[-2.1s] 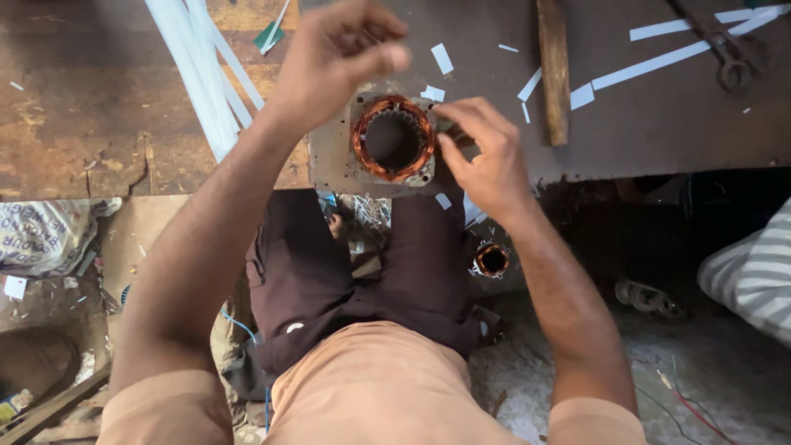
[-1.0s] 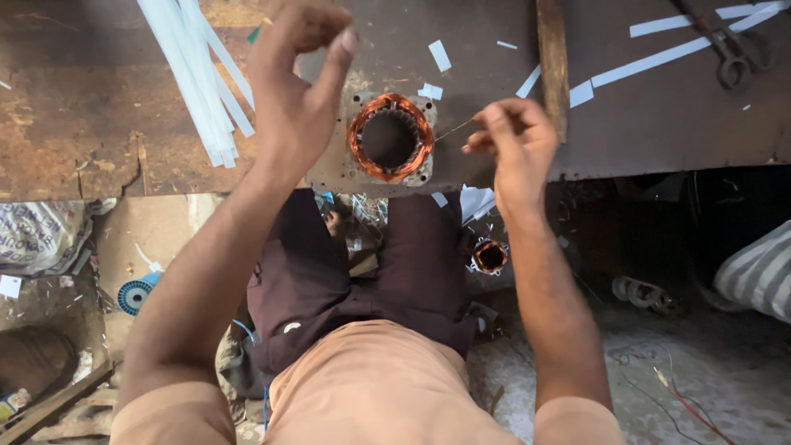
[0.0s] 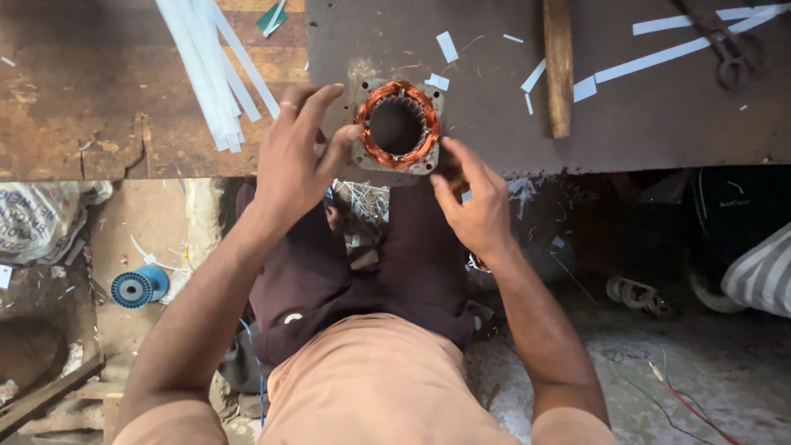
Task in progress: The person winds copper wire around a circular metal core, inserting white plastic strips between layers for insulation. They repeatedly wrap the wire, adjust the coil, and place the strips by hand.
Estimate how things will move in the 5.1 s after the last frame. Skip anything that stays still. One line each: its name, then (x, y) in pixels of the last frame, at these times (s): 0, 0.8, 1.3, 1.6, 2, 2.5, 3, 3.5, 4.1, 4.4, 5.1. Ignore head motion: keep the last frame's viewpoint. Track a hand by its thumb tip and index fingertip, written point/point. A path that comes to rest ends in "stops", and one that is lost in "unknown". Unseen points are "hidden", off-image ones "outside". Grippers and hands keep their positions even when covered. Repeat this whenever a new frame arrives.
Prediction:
left hand: (355, 130)/(335, 88) (406, 177)/(402, 137) (404, 166)/(396, 144) (402, 159)/(397, 144) (410, 192)/(429, 174) (408, 182)/(406, 126) (406, 175)/(423, 151) (437, 368)/(469, 343) (409, 164)/(404, 146) (404, 165)/(394, 152) (439, 307)/(455, 284)
right hand: (435, 176)/(447, 140) (454, 169)/(449, 164) (481, 158)/(461, 174) (430, 261)/(433, 266) (460, 266)/(456, 268) (434, 171)/(426, 169) (432, 252)/(419, 247) (462, 151)/(460, 133) (476, 130)/(468, 134) (526, 135)/(521, 145) (476, 153)/(478, 135)

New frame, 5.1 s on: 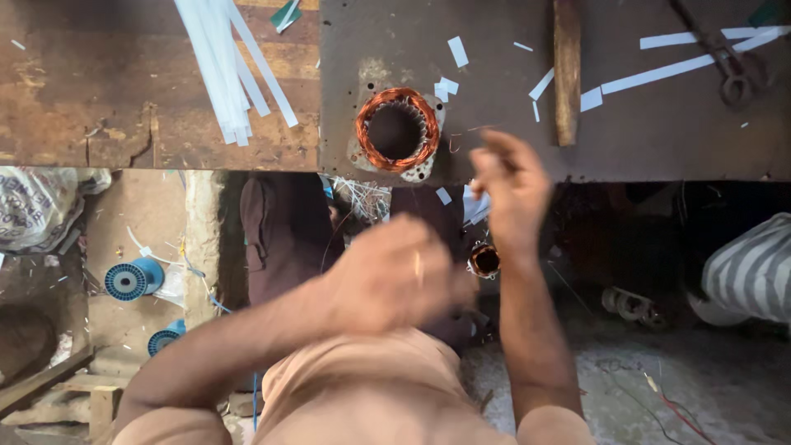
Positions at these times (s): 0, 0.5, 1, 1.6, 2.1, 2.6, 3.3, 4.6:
metal stator core with copper windings: (397, 130) (392, 126) (383, 113) (380, 121) (379, 117) (384, 126) (382, 127) (375, 108)
left hand: (447, 303)/(466, 281) (425, 169)/(447, 100) (369, 164)/(414, 117) (435, 400)/(460, 394) (396, 141)/(400, 100) (413, 85)/(428, 46) (411, 104)/(424, 64) (380, 158)/(385, 139)
right hand: (487, 156)/(490, 137) (482, 126)/(472, 126) (410, 277)/(402, 286) (440, 172)/(445, 144) (513, 82)/(512, 78) (459, 110)/(465, 92) (439, 81)/(440, 76) (435, 150)/(429, 153)

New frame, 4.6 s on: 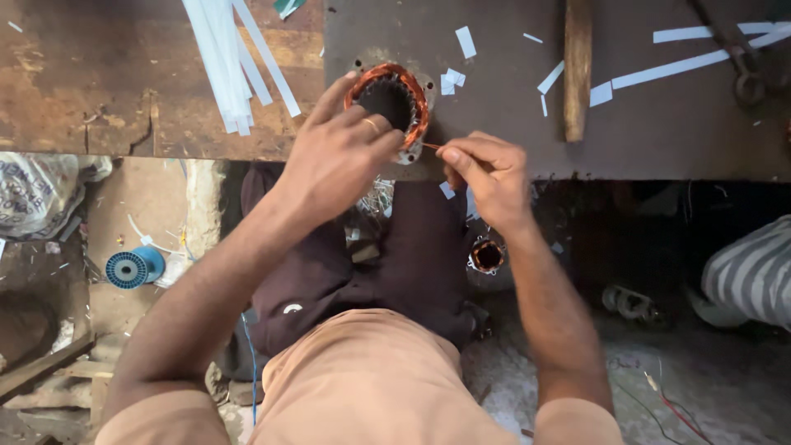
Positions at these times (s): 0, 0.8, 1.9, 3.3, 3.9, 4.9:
metal stator core with copper windings: (387, 106) (389, 106) (398, 122) (396, 113) (395, 121) (391, 123)
left hand: (391, 158)/(397, 138) (401, 156)/(394, 135) (442, 107)/(458, 76) (424, 195)/(436, 170) (441, 156)/(425, 130) (404, 169)/(410, 153)
right hand: (447, 151)/(441, 153) (511, 169)/(491, 186) (526, 90)/(523, 84) (447, 253)/(443, 259) (477, 118)/(476, 119) (488, 220)/(488, 220)

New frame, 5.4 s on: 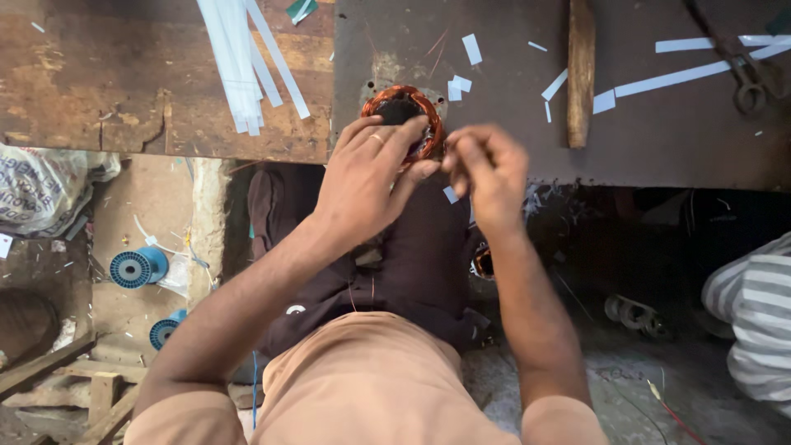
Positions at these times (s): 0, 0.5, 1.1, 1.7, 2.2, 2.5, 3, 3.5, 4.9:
left hand: (426, 166)/(419, 138) (426, 158)/(413, 147) (436, 137)/(439, 126) (441, 164)/(446, 153) (434, 159)/(435, 150) (450, 179)/(459, 169) (419, 169)/(408, 158) (425, 188)/(442, 163) (408, 191)/(436, 165)
right hand: (455, 142)/(443, 140) (454, 209)/(443, 210) (481, 157)/(492, 119) (541, 125)/(533, 116) (637, 86)/(627, 76) (450, 183)/(447, 170) (443, 170)/(439, 169) (491, 208)/(488, 201) (441, 277)/(443, 282)

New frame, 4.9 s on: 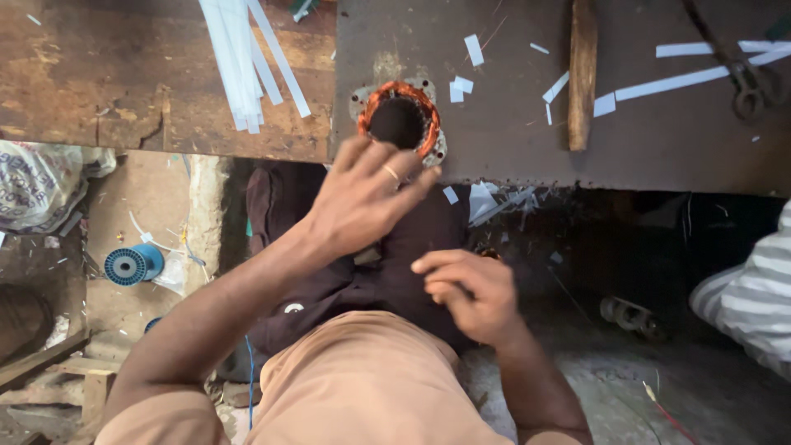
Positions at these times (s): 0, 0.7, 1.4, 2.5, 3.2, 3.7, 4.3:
left hand: (404, 195)/(432, 169) (390, 158)/(382, 121) (419, 164)/(411, 155) (431, 170)/(429, 150) (424, 178)/(429, 150) (427, 138)/(432, 124) (427, 146)/(431, 132)
right hand: (438, 280)/(440, 286) (489, 182)/(479, 183) (486, 193)/(481, 197) (443, 165)/(437, 146) (468, 208)/(454, 200) (430, 162)/(423, 149) (419, 172)/(419, 160)

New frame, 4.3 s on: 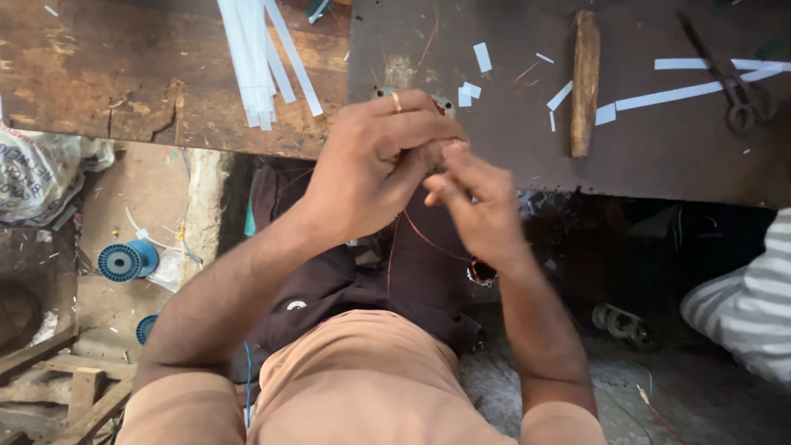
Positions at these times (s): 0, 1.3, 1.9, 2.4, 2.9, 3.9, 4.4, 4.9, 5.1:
long white plastic strip: hidden hidden hidden hidden hidden hidden hidden (403, 266) (489, 283)
left hand: (449, 146)/(454, 133) (421, 164)/(434, 161) (435, 94)/(444, 90) (497, 76)/(513, 74) (353, 172)/(347, 170) (310, 161)/(307, 130) (332, 177)/(316, 139) (391, 256)/(392, 244) (421, 223)/(407, 204)
right hand: (436, 172)/(436, 161) (396, 46)/(403, 42) (536, 44)/(524, 35) (552, 73)/(562, 71) (530, 191)/(528, 191) (474, 179)/(476, 154) (468, 175)/(472, 154) (413, 258)/(426, 229) (487, 221)/(495, 217)

